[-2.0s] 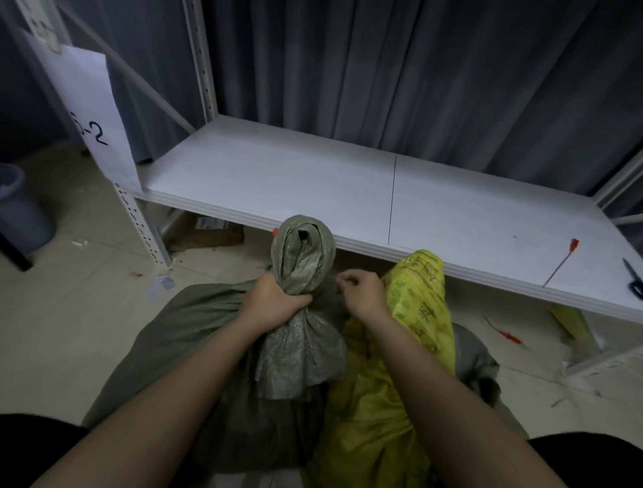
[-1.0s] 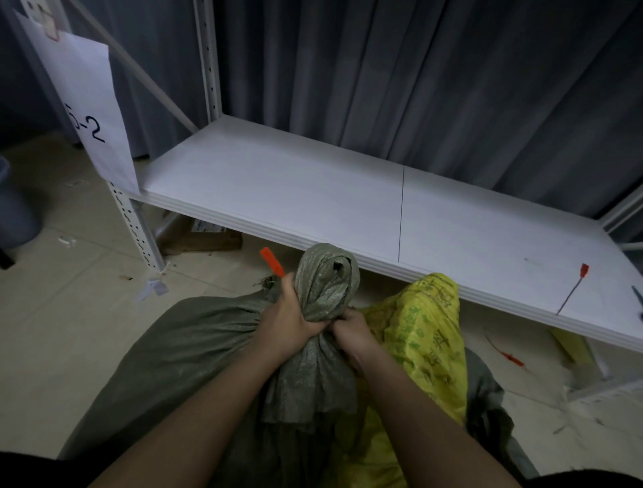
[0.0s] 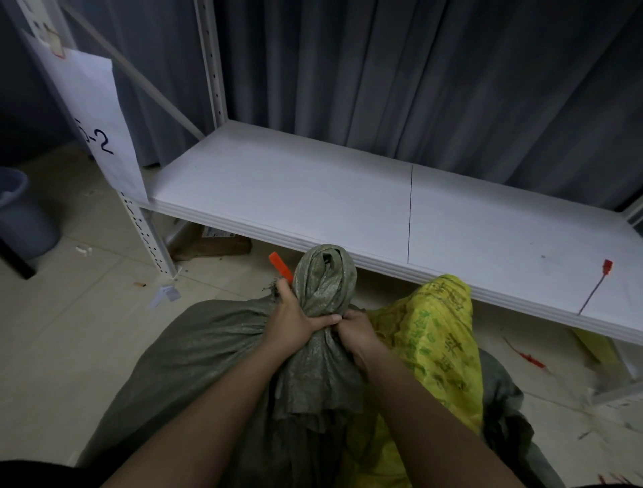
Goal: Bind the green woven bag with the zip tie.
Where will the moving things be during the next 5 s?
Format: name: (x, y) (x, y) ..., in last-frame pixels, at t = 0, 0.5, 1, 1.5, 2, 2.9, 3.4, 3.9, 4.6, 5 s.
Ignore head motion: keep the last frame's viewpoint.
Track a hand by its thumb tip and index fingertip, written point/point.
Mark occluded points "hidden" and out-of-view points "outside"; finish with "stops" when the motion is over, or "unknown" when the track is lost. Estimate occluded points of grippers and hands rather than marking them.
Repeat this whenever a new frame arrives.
green woven bag: (309, 380) (311, 375) (314, 378) (310, 380) (307, 389) (305, 392) (301, 392) (290, 402) (288, 414) (290, 417)
red zip tie: (281, 267) (288, 267) (292, 267) (294, 270) (298, 274) (305, 288) (295, 280) (291, 288) (292, 295) (293, 295)
left hand: (338, 317)/(297, 285) (342, 307)/(309, 275) (344, 308)/(304, 268) (339, 317)/(309, 278) (342, 323)/(311, 274) (310, 302)/(319, 295) (298, 287)/(304, 293) (288, 284)/(296, 295) (289, 292)/(298, 302) (290, 293)/(300, 303)
right hand: (329, 323)/(318, 319) (327, 310)/(320, 320) (358, 351)/(361, 342) (352, 319)/(347, 321) (321, 314)/(318, 311) (311, 303)/(313, 306) (314, 294)/(310, 292) (312, 301)/(307, 310) (311, 304)/(305, 315) (312, 306)/(305, 319)

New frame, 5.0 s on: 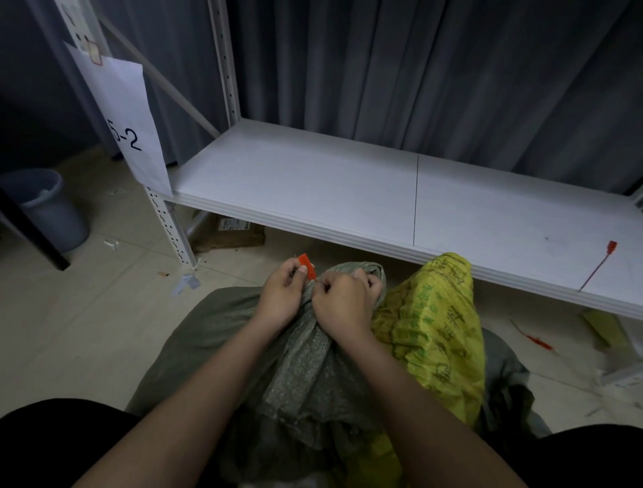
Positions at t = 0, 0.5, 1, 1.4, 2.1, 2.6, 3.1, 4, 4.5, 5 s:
red zip tie: (307, 267) (313, 269) (317, 276) (310, 284) (304, 290) (301, 287) (310, 297) (307, 287) (322, 290) (332, 306)
left hand: (305, 266)/(314, 275) (309, 269)/(319, 270) (303, 272)/(312, 273) (313, 283)/(312, 281) (300, 281)/(302, 285) (296, 278)/(298, 281) (308, 282)/(307, 292) (302, 274)/(303, 282) (309, 273)/(308, 280) (306, 281)/(310, 289)
right hand: (324, 275)/(319, 288) (324, 273)/(320, 287) (319, 284)/(322, 294) (316, 295)/(320, 303) (339, 294)/(328, 280) (315, 324)/(310, 280) (310, 318)/(319, 300) (318, 302)/(314, 289) (311, 288)/(322, 294) (319, 304)/(328, 307)

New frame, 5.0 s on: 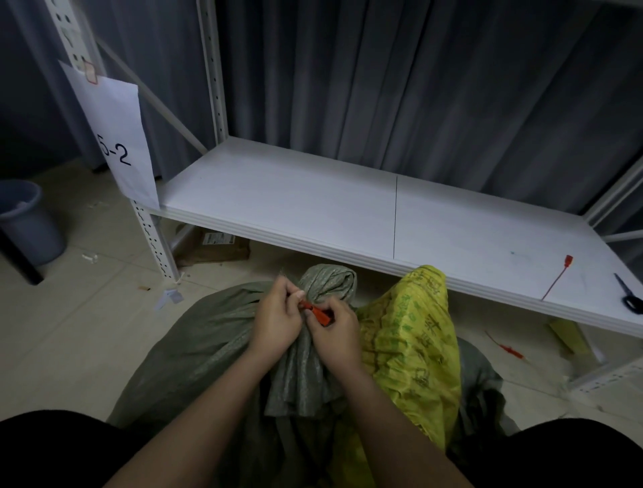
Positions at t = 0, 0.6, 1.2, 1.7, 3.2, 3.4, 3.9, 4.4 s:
green woven bag: (295, 384) (292, 389) (286, 394) (293, 392) (283, 407) (283, 404) (284, 388) (284, 400)
red zip tie: (318, 314) (324, 323) (318, 332) (326, 325) (324, 336) (321, 332) (315, 318) (310, 322)
left hand: (294, 290)/(298, 297) (322, 299)/(307, 305) (304, 319)/(301, 314) (315, 315)/(306, 320) (315, 335)/(303, 353) (315, 334)/(304, 353) (308, 315)/(303, 323) (310, 348)/(309, 344)
right hand: (306, 313)/(315, 315) (310, 320)/(310, 318) (309, 332)/(306, 320) (317, 324)/(313, 321) (321, 337)/(317, 334) (322, 332)/(318, 330) (334, 318)/(326, 312) (313, 332)/(309, 334)

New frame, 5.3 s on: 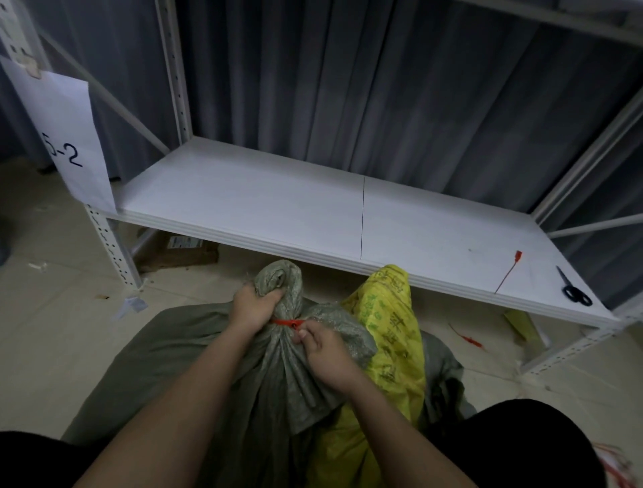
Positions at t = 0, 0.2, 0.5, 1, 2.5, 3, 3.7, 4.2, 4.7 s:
green woven bag: (273, 380) (276, 381) (275, 387) (275, 395) (279, 410) (275, 406) (281, 407) (279, 410) (280, 395)
red zip tie: (288, 323) (290, 326) (293, 326) hidden hidden (297, 345) (295, 341) (299, 344) (302, 332)
left hand: (283, 287)/(272, 288) (293, 286)/(273, 288) (288, 306)/(278, 275) (297, 332)/(291, 329) (295, 348)/(294, 346) (306, 349)/(265, 303) (306, 343)/(275, 301) (305, 347)/(287, 305) (317, 332)/(284, 293)
right hand: (301, 328)/(293, 340) (302, 329)/(295, 341) (301, 329)/(302, 329) (303, 324)/(308, 328) (302, 347)/(305, 350) (308, 353)/(303, 369) (305, 348)/(303, 358) (304, 348)/(303, 362) (313, 339)/(310, 348)

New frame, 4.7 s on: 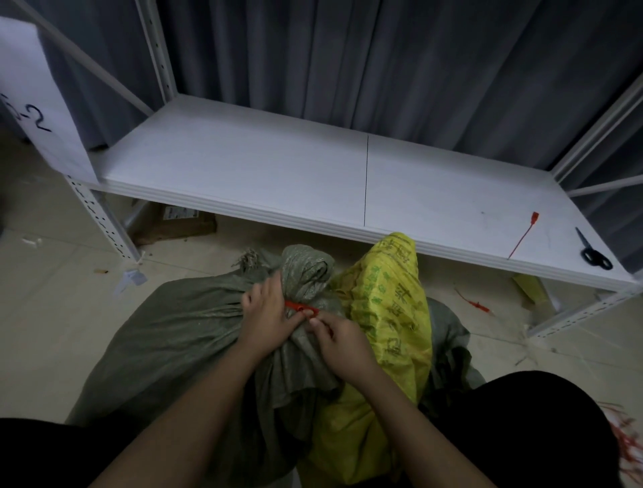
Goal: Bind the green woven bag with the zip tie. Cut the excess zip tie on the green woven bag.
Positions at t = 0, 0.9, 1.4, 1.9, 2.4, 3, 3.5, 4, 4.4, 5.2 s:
green woven bag: (279, 372) (280, 352) (320, 320) (295, 263) (295, 263) (295, 263) (295, 263) (295, 263) (286, 357) (293, 331)
red zip tie: (300, 308) (306, 276) (347, 255) (311, 261) stops
black-handled scissors: (592, 253) (592, 253) (592, 253) (592, 253) (596, 248) (595, 248) (539, 220) (387, 259) (348, 290) (360, 281)
left hand: (316, 307)/(280, 266) (305, 267)/(306, 270) (353, 224)/(351, 224) (474, 209)/(468, 211) (545, 227)/(548, 228) (562, 225)/(564, 225) (544, 189)/(540, 190) (338, 235)/(337, 237) (305, 263)/(299, 260) (307, 251)/(304, 254)
right hand: (313, 316)/(309, 324) (312, 284)/(302, 285) (419, 261)/(408, 258) (510, 254)/(499, 254) (602, 254)/(601, 256) (597, 250)/(600, 259) (530, 225)/(542, 233) (376, 275)/(393, 289) (333, 303)/(369, 323) (368, 288)/(380, 281)

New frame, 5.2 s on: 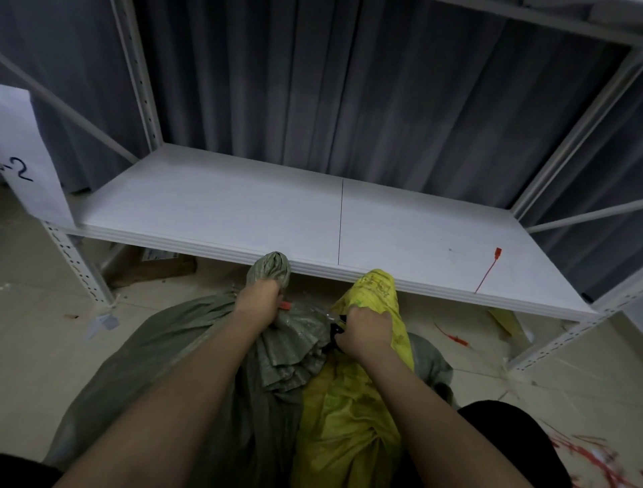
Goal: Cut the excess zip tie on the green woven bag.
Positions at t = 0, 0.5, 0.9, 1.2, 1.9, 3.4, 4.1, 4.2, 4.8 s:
green woven bag: (263, 374) (228, 406) (214, 434) (209, 437) (202, 451) stops
red zip tie: (285, 305) (256, 326) (231, 340) (225, 347) (239, 353) (235, 362) (221, 368) stops
black-handled scissors: (332, 320) (298, 336) (280, 347) (270, 347) (294, 371) (247, 379) (236, 375) (232, 379) (237, 379)
left hand: (279, 292)/(277, 295) (244, 331)/(242, 332) (236, 353)/(236, 353) (234, 360)/(234, 361) (220, 364)/(225, 360) (213, 371)/(209, 382) (209, 378)/(204, 382) (208, 381)/(204, 380) (210, 377)/(207, 368)
right hand: (338, 327)/(350, 320) (312, 338)/(319, 315) (318, 375)/(318, 348) (314, 368)/(308, 345) (291, 379)/(313, 373) (237, 382)/(260, 403) (228, 387)/(258, 389) (226, 390)/(257, 391) (232, 385)/(257, 392)

